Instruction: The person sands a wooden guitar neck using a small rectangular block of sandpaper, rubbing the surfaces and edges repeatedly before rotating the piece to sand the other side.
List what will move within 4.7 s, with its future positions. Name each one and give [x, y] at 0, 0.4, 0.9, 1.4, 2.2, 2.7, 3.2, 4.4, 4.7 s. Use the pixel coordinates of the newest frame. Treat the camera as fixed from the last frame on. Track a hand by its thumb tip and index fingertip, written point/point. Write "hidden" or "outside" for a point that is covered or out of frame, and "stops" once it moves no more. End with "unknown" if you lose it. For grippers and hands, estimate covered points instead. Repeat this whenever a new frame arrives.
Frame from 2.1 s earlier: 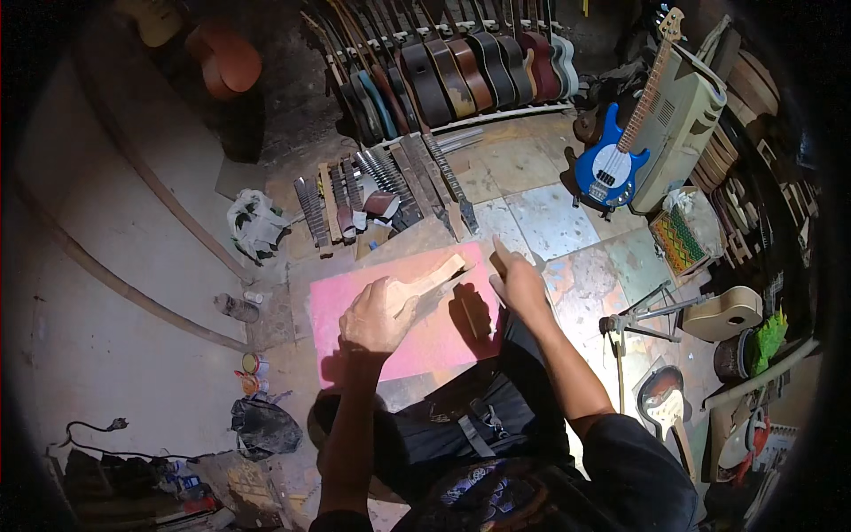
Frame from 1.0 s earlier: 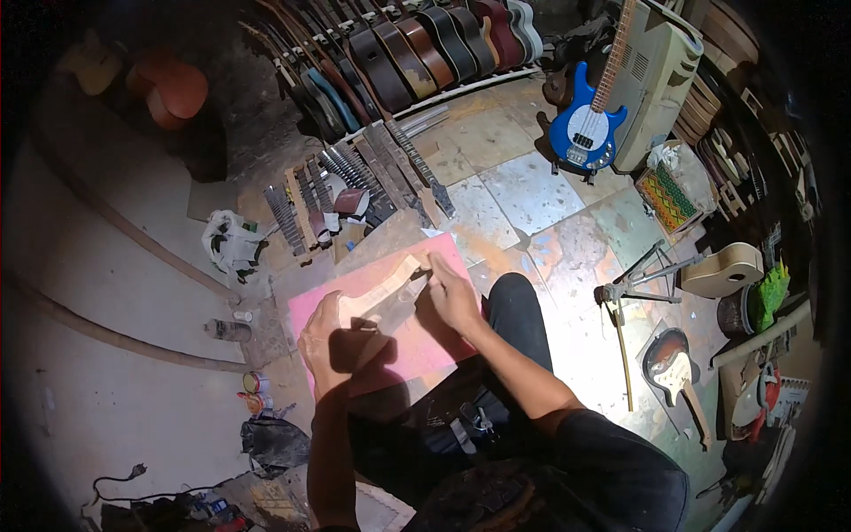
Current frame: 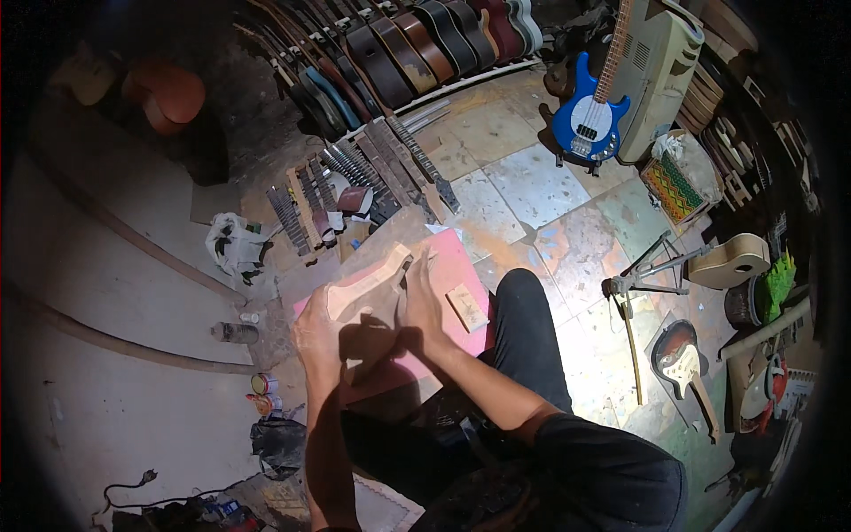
wooden guitar neck: [366, 282] [372, 279] [369, 282] [369, 283] [374, 313] [369, 334] [371, 342] [364, 327] [362, 327]
small sandpaper block: [412, 273] [430, 266] [415, 266] [417, 265] [432, 277] [435, 298] [430, 303] [423, 302] [417, 304]
left hand: [330, 306]/[328, 287] [344, 305]/[331, 284] [372, 312]/[332, 288] [362, 311]/[327, 289] [354, 341]/[326, 312] [394, 332]/[387, 322] [393, 326]/[390, 326] [389, 325]/[382, 318] [389, 321]/[381, 316]
right hand: [417, 287]/[421, 250] [428, 276]/[444, 242] [413, 289]/[424, 249] [421, 286]/[424, 247] [441, 299]/[425, 264] [446, 320]/[432, 288] [442, 313]/[423, 298] [435, 327]/[418, 291] [428, 333]/[414, 295]

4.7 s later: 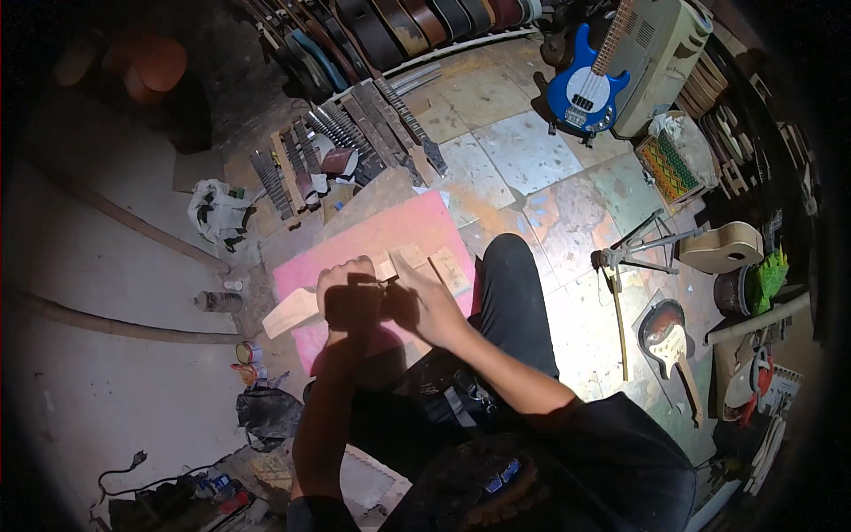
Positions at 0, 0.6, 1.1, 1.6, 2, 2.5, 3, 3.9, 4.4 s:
small sandpaper block: [400, 266] [397, 264] [405, 255] [406, 249] [392, 262] [397, 262] [392, 250] [397, 249] [419, 249]
right hand: [412, 296]/[397, 256] [407, 294]/[391, 255] [417, 279]/[401, 247] [420, 277]/[402, 239] [403, 291]/[386, 255] [413, 289]/[393, 250] [407, 287]/[390, 240] [412, 275]/[395, 234] [433, 273]/[420, 240]

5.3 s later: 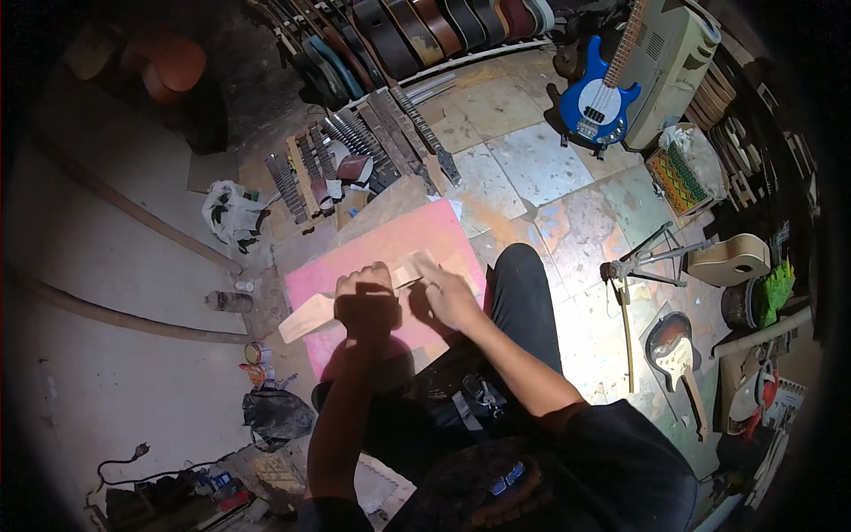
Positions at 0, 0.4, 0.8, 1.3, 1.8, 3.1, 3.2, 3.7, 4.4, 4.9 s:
wooden guitar neck: [356, 293] [355, 293] [358, 291] [357, 296] [359, 300] [362, 323] [360, 326] [358, 323] [358, 303] [358, 296]
small sandpaper block: [422, 265] [411, 271] [423, 259] [422, 260] [420, 268] [430, 278] [409, 296] [425, 282] [416, 281] [414, 272]
left hand: [384, 289]/[378, 281] [379, 285]/[375, 280] [385, 282]/[382, 279] [380, 287]/[377, 282] [379, 287]/[376, 287] [392, 328]/[387, 312] [390, 336]/[384, 311] [390, 312]/[387, 304] [383, 295]/[376, 291] [377, 288]/[372, 285]
right hand: [433, 285]/[416, 254] [424, 294]/[406, 262] [432, 282]/[416, 251] [435, 281]/[419, 250] [437, 284]/[417, 257] [446, 285]/[416, 279] [443, 302]/[411, 299] [441, 304]/[416, 276] [428, 306]/[412, 273] [428, 297]/[408, 265]

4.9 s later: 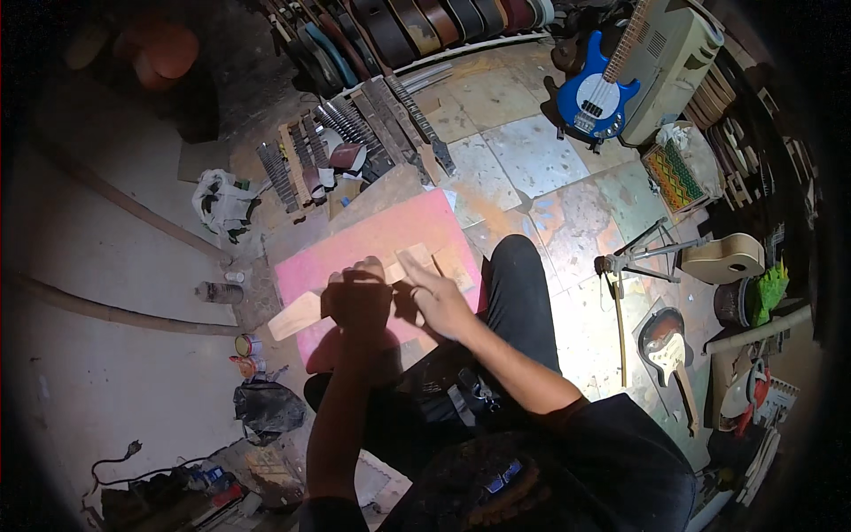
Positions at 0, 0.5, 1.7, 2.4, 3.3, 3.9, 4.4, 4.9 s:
right hand: [422, 289]/[402, 256] [431, 286]/[412, 253] [419, 295]/[402, 264] [425, 298]/[404, 267] [431, 289]/[416, 257] stops

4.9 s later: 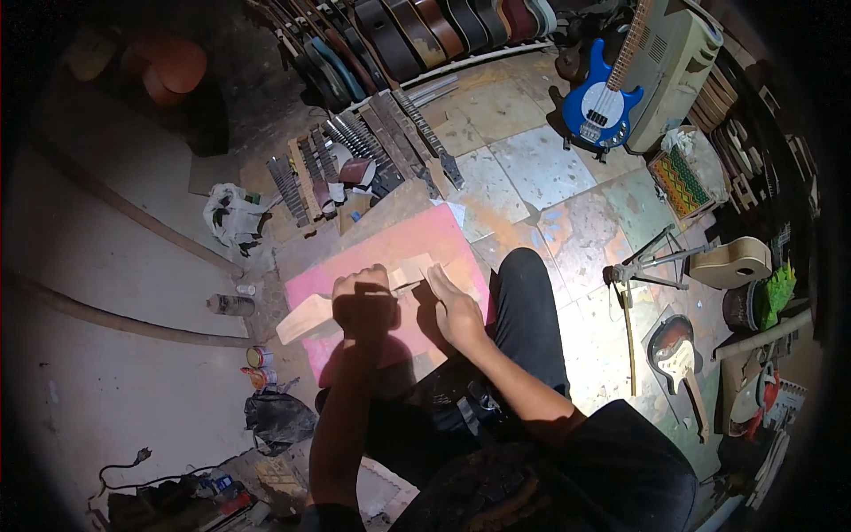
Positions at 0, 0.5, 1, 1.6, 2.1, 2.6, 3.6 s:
small sandpaper block: [433, 278] [433, 259] [426, 260] [427, 264] [409, 275] [414, 274] [430, 271]
right hand: [445, 301]/[432, 271] [441, 281]/[430, 256] [441, 287]/[426, 254] [439, 285]/[425, 255] [417, 303]/[407, 260] [424, 299]/[410, 266] [441, 295]/[428, 263]

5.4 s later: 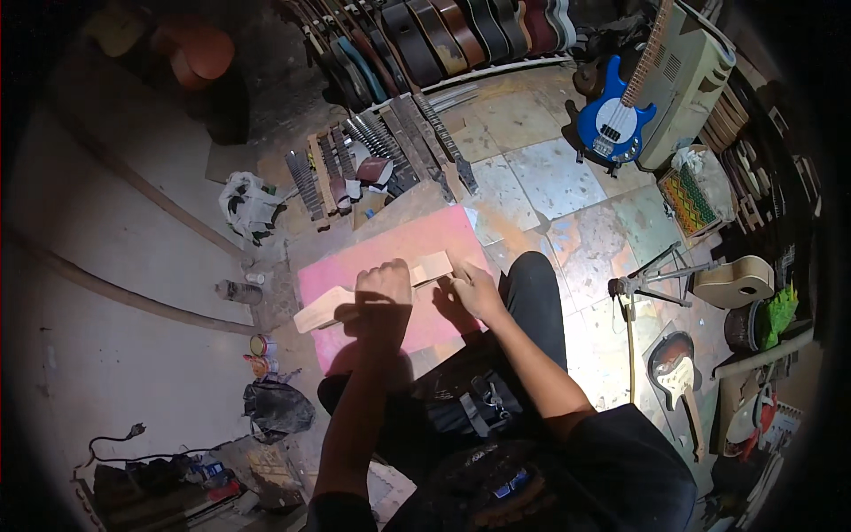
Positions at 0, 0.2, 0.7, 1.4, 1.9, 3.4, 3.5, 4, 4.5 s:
small sandpaper block: [456, 266] [460, 265] [471, 275] [456, 272] [457, 267] [454, 258] [458, 252] [469, 250] [458, 262]
right hand: [456, 271]/[454, 264] [459, 257]/[453, 264] [467, 268]/[466, 263] [452, 264]/[454, 273] [451, 261]/[452, 270] [438, 256]/[451, 268] [445, 249]/[456, 262] [460, 244]/[468, 256] [444, 277]/[458, 247]

